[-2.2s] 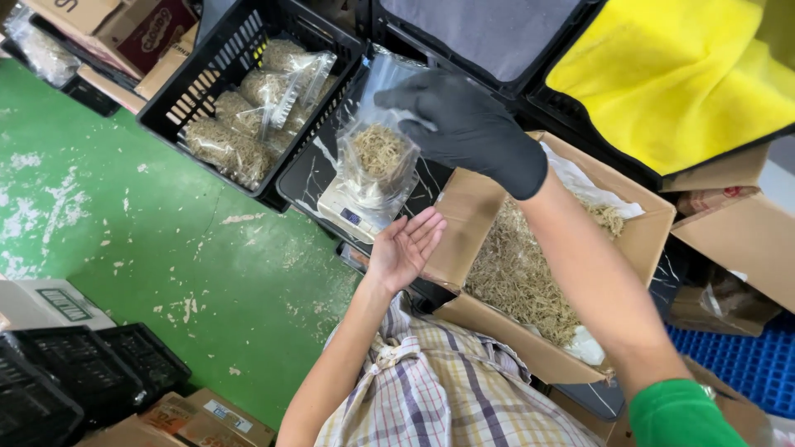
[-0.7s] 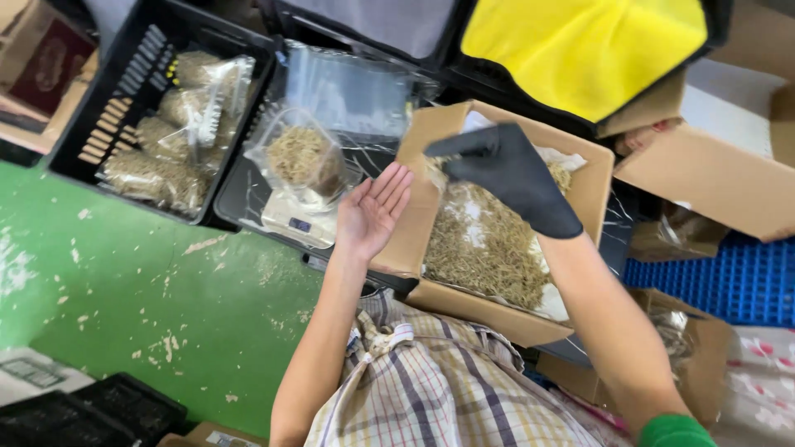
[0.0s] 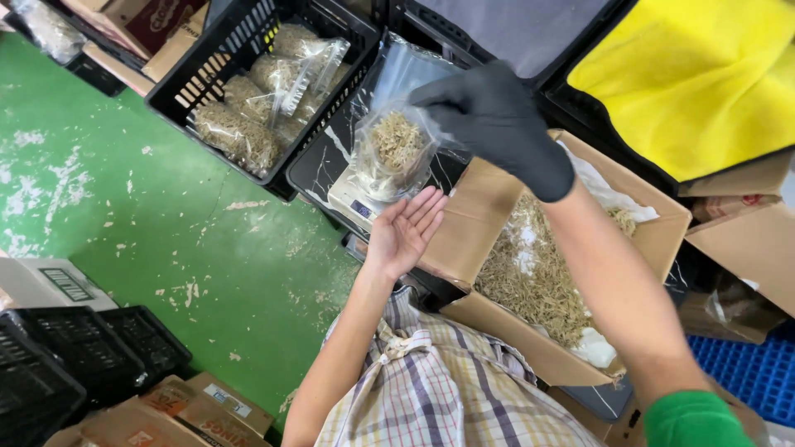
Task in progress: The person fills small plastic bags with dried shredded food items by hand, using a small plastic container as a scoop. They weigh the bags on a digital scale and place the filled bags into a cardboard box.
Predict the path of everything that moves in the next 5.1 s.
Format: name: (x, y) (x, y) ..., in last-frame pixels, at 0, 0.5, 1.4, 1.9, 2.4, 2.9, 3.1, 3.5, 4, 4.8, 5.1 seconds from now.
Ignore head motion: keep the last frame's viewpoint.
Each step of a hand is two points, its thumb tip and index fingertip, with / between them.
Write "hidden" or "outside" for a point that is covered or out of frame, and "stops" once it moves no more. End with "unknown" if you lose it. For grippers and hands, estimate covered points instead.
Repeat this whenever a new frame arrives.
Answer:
clear zip bag of dried shreds: (393, 150) (393, 150) (393, 150) (393, 150) (393, 150) (393, 150) (377, 151) (385, 179) (451, 277) (466, 240) (479, 219)
left hand: (408, 200)/(434, 190) (495, 218)/(524, 221) (482, 168)/(506, 164) (441, 192)/(471, 186) (450, 208)/(479, 204) (442, 212)/(471, 209) (417, 220)/(443, 222) (398, 236)/(362, 158) (462, 296)/(466, 241) (494, 262)/(483, 213) (498, 243)/(480, 192)
right hand: (429, 107)/(409, 102) (517, 237)/(539, 195) (528, 182)/(523, 158) (403, 105)/(390, 112) (408, 108)/(436, 129) (393, 142)/(401, 131) (374, 188)/(382, 141) (397, 152)/(429, 165) (446, 252)/(452, 251) (492, 252)/(496, 254) (608, 200)/(636, 117)

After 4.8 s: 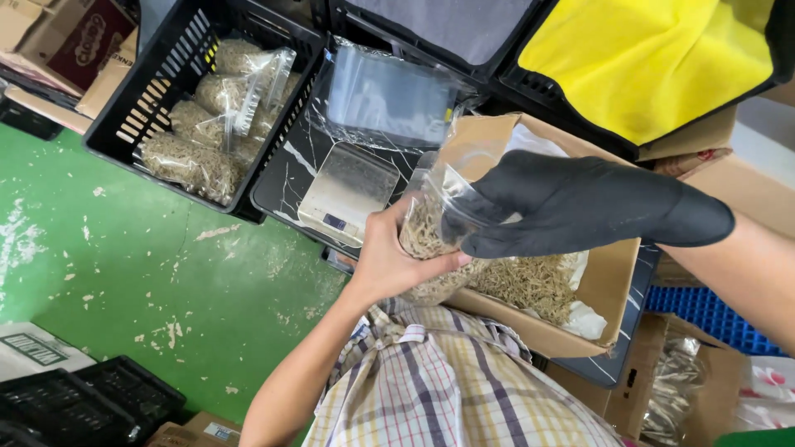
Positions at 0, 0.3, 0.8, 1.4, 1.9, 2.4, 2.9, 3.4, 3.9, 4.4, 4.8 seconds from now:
clear zip bag of dried shreds: (437, 242) (446, 217) (465, 215) (472, 217) (409, 229) (375, 256) (386, 256) (371, 276) (333, 302) (312, 203) (258, 19)
left hand: (470, 258)/(451, 210) (471, 239)/(444, 189) (455, 214)/(447, 153) (435, 168)/(438, 162) (405, 206)/(398, 220) (353, 244)/(349, 254) (326, 298)/(336, 310) (286, 317)/(290, 343) (340, 340)/(311, 294) (305, 297)/(273, 273) (290, 318)/(279, 302)
right hand: (463, 253)/(469, 253) (568, 182)/(582, 96) (541, 159)/(526, 158) (556, 148)/(530, 176) (409, 200)/(414, 186) (361, 227)/(356, 222) (372, 204)/(366, 220) (341, 228)/(357, 250) (326, 297)/(288, 231) (272, 171)/(258, 180) outside

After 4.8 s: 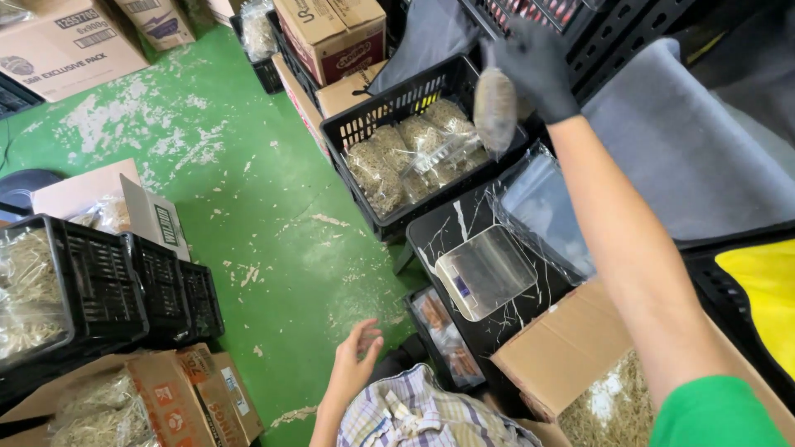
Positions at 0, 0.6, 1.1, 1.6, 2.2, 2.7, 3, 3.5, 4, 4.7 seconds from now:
clear zip bag of dried shreds: (494, 106) (464, 114) stops
clear zip bag: hidden hidden (575, 342) (649, 408) (591, 388) (648, 366) (576, 286) (582, 333) (618, 401) (617, 439)
left hand: (381, 341)/(378, 321) (404, 321)/(406, 312) (563, 355)/(564, 352) outside outside (641, 399)/(624, 401) (588, 371)/(581, 368) outside (595, 326)/(593, 317) (584, 335)/(596, 338)
right hand: (501, 40)/(516, 51) (538, 235)/(538, 232) (619, 334)/(618, 339) outside outside outside/(668, 433) (587, 387)/(579, 364) (566, 348)/(574, 326) (621, 350)/(592, 329) (631, 413)/(596, 371)

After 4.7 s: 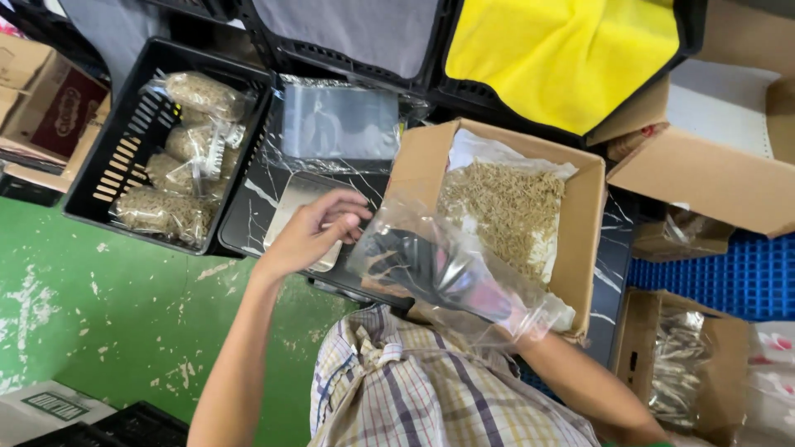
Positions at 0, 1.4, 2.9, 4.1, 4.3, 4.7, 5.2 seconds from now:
clear zip bag: (453, 276) (406, 243) (414, 207) (500, 219) (516, 233) (522, 237) (527, 232)
handful of dried shreds: hidden hidden (475, 220) (566, 188) (539, 211) (548, 212) (527, 206)
left hand: (358, 226)/(373, 219) (317, 244)/(322, 248) (391, 229)/(338, 128) (522, 258)/(490, 185) (544, 274)/(508, 190) (549, 275)/(517, 222) (554, 269)/(519, 221)
right hand: (448, 249)/(411, 238) (527, 265)/(482, 224) (444, 223)/(453, 183) (573, 216)/(548, 156) (553, 238)/(520, 186) (560, 235)/(528, 172) (514, 212)/(527, 160)

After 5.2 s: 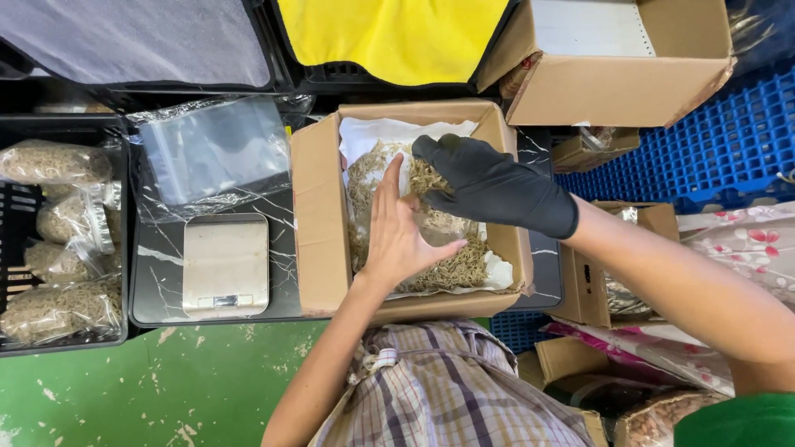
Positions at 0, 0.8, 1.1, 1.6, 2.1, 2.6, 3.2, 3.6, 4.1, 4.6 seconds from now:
clear zip bag: (431, 217) (423, 214) (382, 229) (374, 237) (404, 211) (417, 215) (420, 208) (423, 210) (406, 232) (400, 222)
handful of dried shreds: (429, 184) (423, 212) (381, 228) (372, 234) hidden hidden hidden hidden hidden hidden
left hand: (469, 245)/(419, 209) (458, 256)/(402, 185) (419, 269)/(377, 217) (415, 269)/(357, 227) (445, 245)/(397, 215) (460, 246)/(409, 216) (458, 240)/(406, 211) (464, 250)/(413, 210) (392, 241)/(395, 243) (379, 238)/(396, 233)
right hand: (418, 194)/(413, 136) (447, 165)/(429, 154) (418, 214)/(419, 167) (431, 270)/(416, 221) (467, 214)/(421, 138) (437, 222)/(399, 155) (414, 196)/(395, 156) (434, 208)/(423, 183) (409, 221)/(411, 221) (421, 220)/(420, 222)

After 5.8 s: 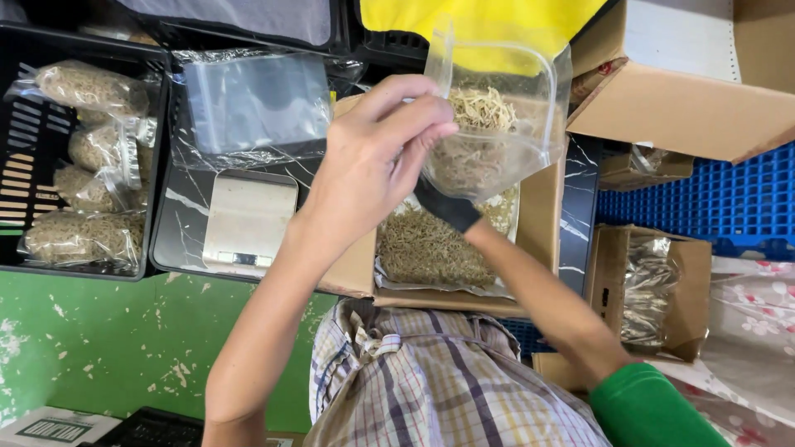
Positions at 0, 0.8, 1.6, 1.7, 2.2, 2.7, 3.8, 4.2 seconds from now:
clear zip bag: (491, 124) (423, 176) (434, 173) (445, 179) (462, 182) (462, 184) (426, 192) (417, 184)
left hand: (442, 119)/(446, 124) (390, 174)/(401, 179) (404, 170)/(418, 175) (420, 172)/(430, 178) (436, 169)/(444, 177) (441, 169)/(438, 175) (404, 182)/(411, 188) (372, 188)/(379, 197)
right hand: (434, 178)/(413, 167) (399, 257)/(421, 213) (516, 228)/(491, 171) (515, 218)/(490, 155) (465, 186)/(468, 143) (518, 177)/(505, 133) (430, 186)/(438, 186) (482, 155)/(486, 126)

